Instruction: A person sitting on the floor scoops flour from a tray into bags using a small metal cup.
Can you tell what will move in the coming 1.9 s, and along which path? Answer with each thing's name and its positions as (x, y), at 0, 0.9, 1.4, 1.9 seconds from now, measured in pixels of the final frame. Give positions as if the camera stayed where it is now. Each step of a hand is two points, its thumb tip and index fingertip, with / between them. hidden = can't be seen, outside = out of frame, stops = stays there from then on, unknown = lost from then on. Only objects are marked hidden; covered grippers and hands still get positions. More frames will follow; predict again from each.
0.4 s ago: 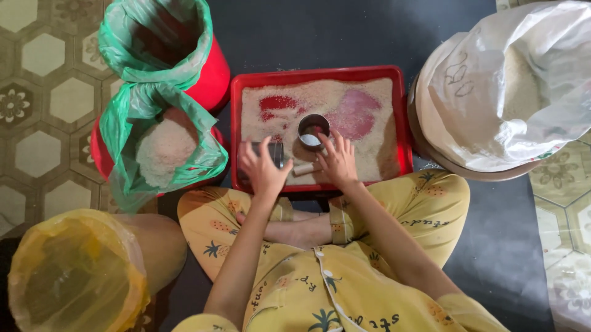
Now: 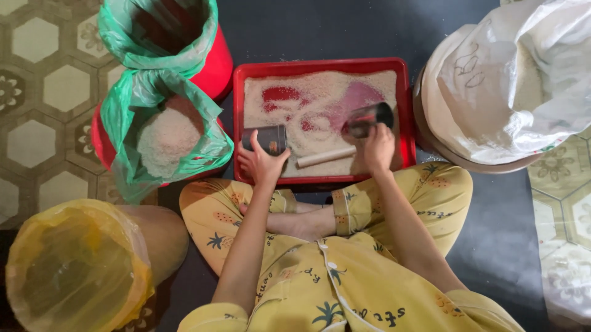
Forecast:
large metal cup: (266, 141) (287, 109) (278, 101) (303, 89)
small metal cup: (370, 120) (358, 100) (322, 121) (322, 121)
left hand: (291, 151)/(256, 131) (280, 108)/(260, 108) (304, 120)/(268, 84) (315, 122)/(326, 90)
right hand: (369, 129)/(372, 129) (354, 117)/(353, 114) (323, 151)/(330, 136) (330, 162)/(331, 149)

